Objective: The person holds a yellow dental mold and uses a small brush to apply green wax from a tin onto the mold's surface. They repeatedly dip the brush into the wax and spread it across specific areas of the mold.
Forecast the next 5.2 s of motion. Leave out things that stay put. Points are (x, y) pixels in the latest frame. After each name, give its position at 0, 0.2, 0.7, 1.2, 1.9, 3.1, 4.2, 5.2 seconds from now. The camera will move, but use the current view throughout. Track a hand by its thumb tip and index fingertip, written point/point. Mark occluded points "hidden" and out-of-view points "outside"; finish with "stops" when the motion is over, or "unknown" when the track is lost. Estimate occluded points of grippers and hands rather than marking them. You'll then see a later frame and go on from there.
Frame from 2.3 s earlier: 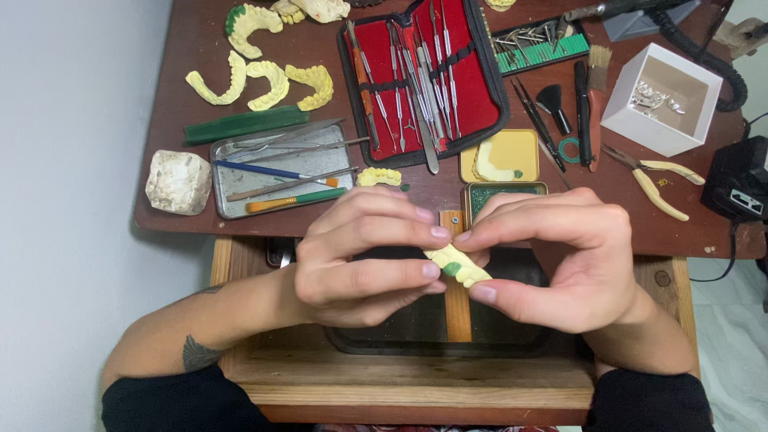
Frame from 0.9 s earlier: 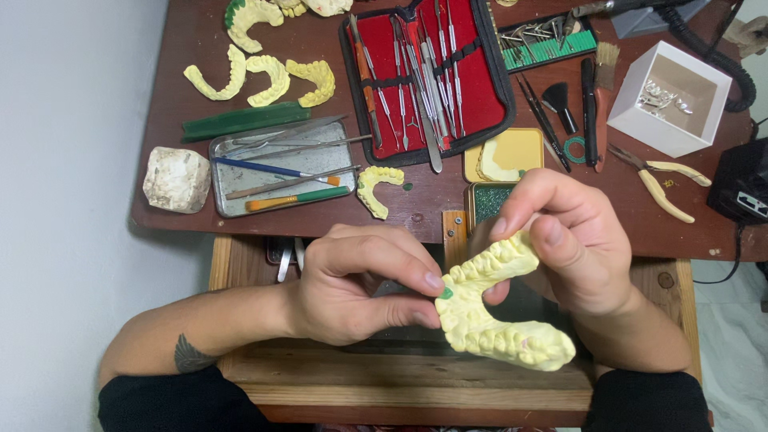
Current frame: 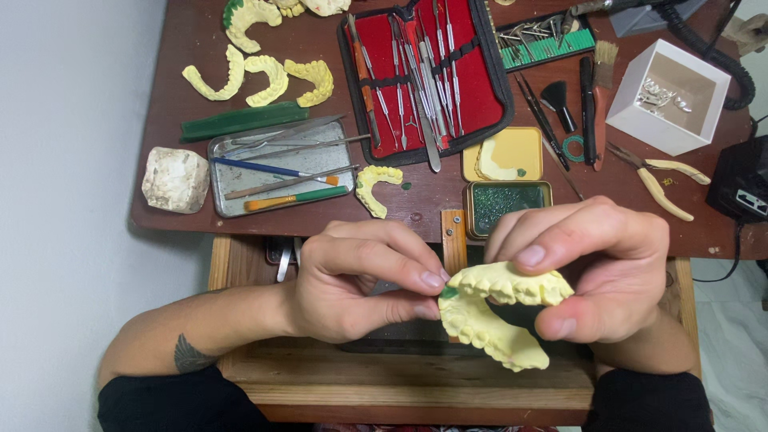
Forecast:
yellow dental mold: (492, 306) (493, 308) (488, 312) (482, 326) (475, 329) (387, 131) (431, 195) (435, 192)
left hand: (439, 315)/(434, 287) (440, 311)/(438, 283) (438, 326)/(432, 291) (434, 316)/(436, 293) (434, 300)/(443, 284) (377, 173)/(342, 164) (449, 258)/(416, 220) (437, 247)/(413, 224)
right hand: (545, 330)/(525, 260) (545, 344)/(525, 265) (549, 319)/(517, 242) (550, 368)/(537, 274) (524, 393)/(541, 302) (413, 195)/(415, 175) (480, 241)/(484, 202) (537, 164)/(537, 154)

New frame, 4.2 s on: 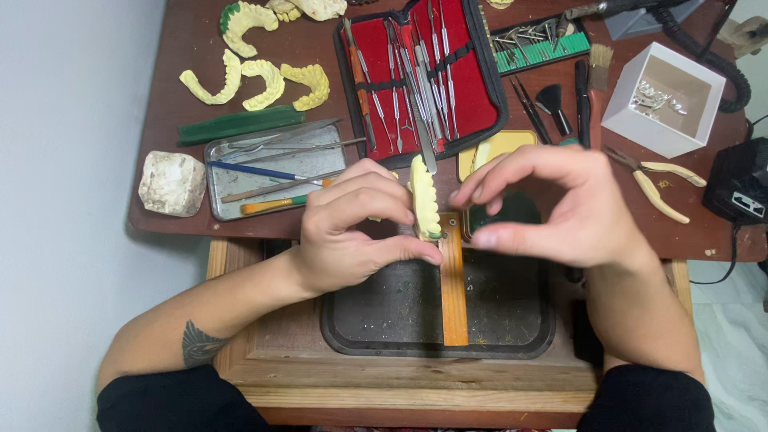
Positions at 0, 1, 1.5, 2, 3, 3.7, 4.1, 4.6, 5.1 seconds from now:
yellow dental mold: (424, 198) (428, 195) (432, 190) (429, 202) (438, 230) (432, 232) (434, 231) (440, 226) (455, 249)
small green wax piece: (514, 177) (514, 177) (518, 180) (529, 152) (460, 274) (447, 274) (438, 277) (440, 270) (439, 288)
left hand: (442, 261)/(409, 223) (430, 250)/(405, 227) (415, 199)/(407, 200) (417, 198)/(408, 201) (440, 288)/(420, 255) (438, 281)/(424, 269) (438, 281)/(427, 266) (438, 280)/(431, 258) (430, 297)/(432, 271)
right hand: (473, 244)/(477, 205) (532, 167)/(533, 156) (526, 178)/(518, 174) (537, 144)/(534, 144) (461, 284)/(475, 260) (463, 278)/(476, 260) (468, 272)/(484, 248) (468, 270)/(491, 239) (472, 273)/(487, 253)

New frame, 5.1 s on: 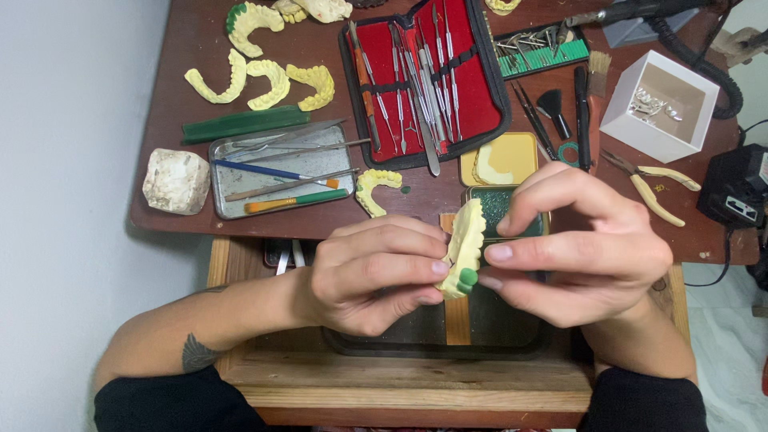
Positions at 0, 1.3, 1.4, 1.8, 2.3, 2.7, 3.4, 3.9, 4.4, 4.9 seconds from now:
yellow dental mold: (463, 247) (458, 274) (461, 263) (467, 242) (456, 227) (456, 224) (441, 226) (425, 215) (415, 219) (431, 233)
small green wax piece: (469, 276) (464, 277) (462, 274) (457, 269) (457, 245) (456, 244) (445, 254) (435, 232) (420, 230) (442, 236)
black corded wax pen: hidden hidden hidden hidden outside outside (745, 161) (705, 163) (620, 198) (595, 213)
left hand: (440, 295)/(441, 269) (436, 308)/(450, 257) (446, 307)/(460, 266) (445, 290)/(458, 259) (441, 274)/(448, 245) (444, 277)/(448, 242) (444, 284)/(425, 190) (437, 271)/(413, 168) (435, 273)/(398, 185) (440, 252)/(439, 215)
right hand: (479, 271)/(496, 251) (468, 278)/(473, 267) (472, 271)/(469, 260) (712, 138)/(736, 111) (727, 160)/(746, 165) outside unknown

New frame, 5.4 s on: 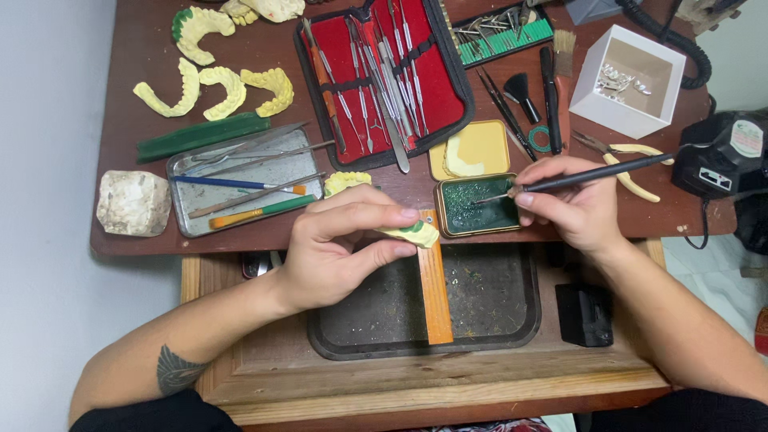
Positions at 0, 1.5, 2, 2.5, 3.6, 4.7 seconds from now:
yellow dental mold: (410, 232) (403, 247) (406, 256) (404, 257) (406, 260) (404, 269)
small green wax piece: (408, 227) (406, 245) (409, 255) (408, 257) (410, 260) (406, 270)
black corded wax pen: (574, 179) (581, 187) (581, 187) (581, 187) (581, 189) (597, 184)
left hand: (412, 250)/(410, 217) (416, 263)/(414, 263) (416, 272)/(414, 275) (415, 274)/(411, 279) (416, 277)/(412, 282) (402, 281)/(407, 290)
right hand: (519, 197)/(523, 182) (509, 196)/(520, 190) (510, 194)/(521, 190) (508, 194)/(520, 191) (510, 193)/(520, 190) (529, 189)/(542, 169)

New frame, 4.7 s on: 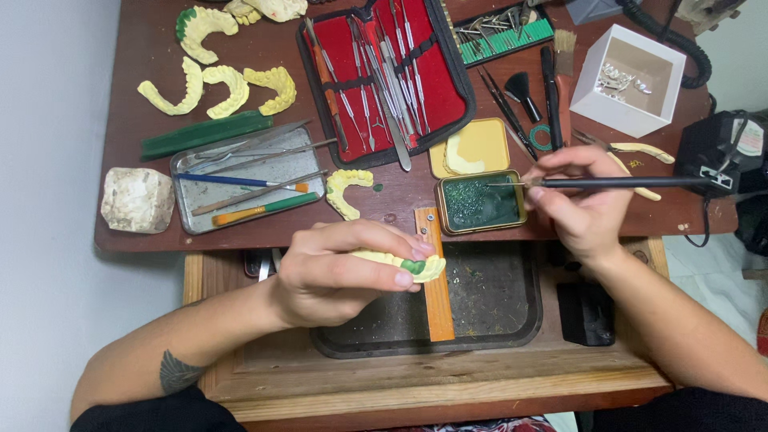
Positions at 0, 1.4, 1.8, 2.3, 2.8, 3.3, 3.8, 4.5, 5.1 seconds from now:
yellow dental mold: (406, 264) (407, 312) stops
small green wax piece: (408, 265) (404, 317) stops
black corded wax pen: (598, 182) (564, 269) (559, 270) (558, 270) (557, 271) (555, 272) stops
left hand: (404, 276)/(409, 284) (383, 322)/(397, 328) (380, 323)/(399, 331) (379, 324)/(400, 330) (379, 322)/(401, 332) stops
right hand: (530, 187)/(543, 167) (509, 303)/(516, 279) (501, 302)/(512, 283) (500, 303)/(510, 283) (500, 304)/(510, 284) (500, 306)/(507, 286) (499, 306)/(506, 286) (499, 308)/(508, 288) (499, 310)/(508, 294)

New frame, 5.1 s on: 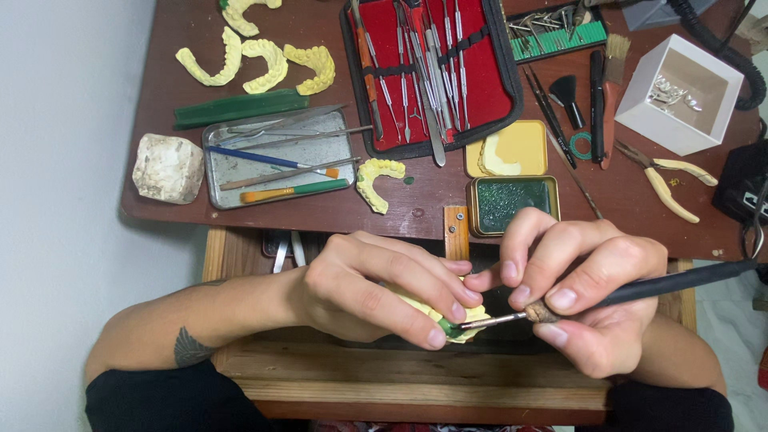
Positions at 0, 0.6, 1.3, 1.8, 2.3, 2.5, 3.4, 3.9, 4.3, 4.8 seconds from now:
black corded wax pen: (617, 295) (604, 287) stops

